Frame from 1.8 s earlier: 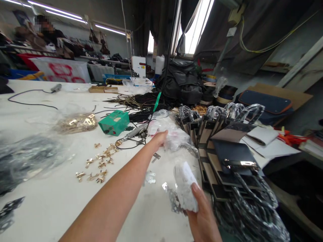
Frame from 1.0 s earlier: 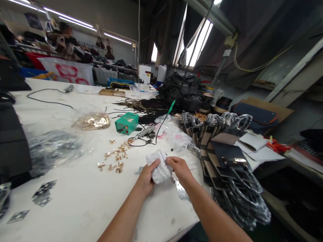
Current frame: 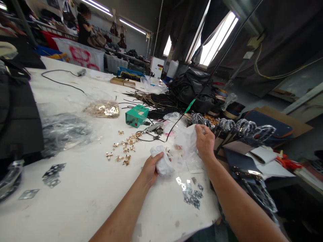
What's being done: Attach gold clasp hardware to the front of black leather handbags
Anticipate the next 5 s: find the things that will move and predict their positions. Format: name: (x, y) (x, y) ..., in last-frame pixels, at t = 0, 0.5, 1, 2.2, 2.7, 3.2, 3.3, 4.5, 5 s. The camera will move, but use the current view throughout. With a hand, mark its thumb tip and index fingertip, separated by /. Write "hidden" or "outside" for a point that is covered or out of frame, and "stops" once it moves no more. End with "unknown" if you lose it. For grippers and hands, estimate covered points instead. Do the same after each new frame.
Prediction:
white tissue paper wrapping: (169, 157) (168, 160) (166, 160) (165, 163) (159, 161) (168, 161) (168, 161) (166, 161) (170, 161)
left hand: (165, 153)/(164, 152) (164, 153)/(164, 151) (163, 153)/(163, 150) (163, 154)/(161, 151) (157, 153)/(159, 150) (167, 155)/(163, 150) (166, 155)/(164, 150) (166, 153)/(163, 152) (169, 155)/(166, 153)
right hand: (196, 126)/(193, 128) (178, 139)/(177, 136) (172, 151)/(171, 151) (167, 156)/(165, 153) (165, 159)/(163, 158) (176, 150)/(175, 155) (179, 148)/(177, 153) (170, 153)/(168, 158) (176, 148)/(175, 154)

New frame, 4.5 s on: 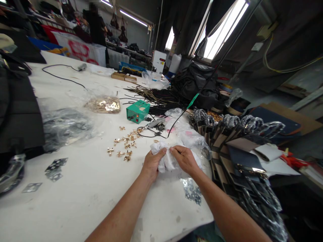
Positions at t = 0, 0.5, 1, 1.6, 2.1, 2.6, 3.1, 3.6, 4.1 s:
white tissue paper wrapping: (168, 158) (171, 158) (186, 154) (174, 157) (177, 154) (180, 148) (191, 140) (191, 139) (193, 135)
left hand: (167, 149)/(165, 148) (170, 152)/(168, 149) (162, 148)/(166, 150) (165, 149)/(164, 148) (169, 150)/(167, 146) (175, 150)/(170, 144) (178, 148)/(174, 147) (180, 152)/(177, 145) (188, 142)/(179, 135)
right hand: (171, 150)/(169, 155) (178, 144)/(177, 151) (199, 126)/(199, 133) (164, 156)/(166, 148) (174, 148)/(173, 153) (185, 137)/(182, 140) (202, 124)/(199, 128) (204, 119)/(201, 124) (205, 118)/(204, 124)

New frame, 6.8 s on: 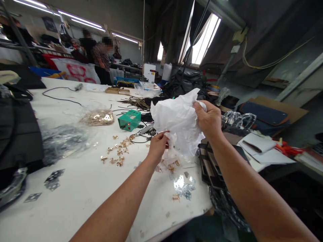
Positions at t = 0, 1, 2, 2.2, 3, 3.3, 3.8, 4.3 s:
white tissue paper wrapping: (178, 122) (185, 131) (182, 135) (180, 132) (114, 177) (103, 180) (95, 182) (66, 157)
left hand: (169, 137)/(171, 135) (175, 146)/(173, 149) (158, 146)/(161, 146) (154, 148)/(159, 150) (125, 196)/(132, 180) (124, 189)/(128, 182) (116, 192)/(123, 180) (87, 161)/(97, 153)
right hand: (196, 105)/(193, 107) (215, 118)/(207, 117) (208, 122)/(200, 121) (206, 122)/(198, 122) (141, 186)/(137, 180) outside/(110, 236) (127, 197)/(126, 195) (168, 158)/(169, 157)

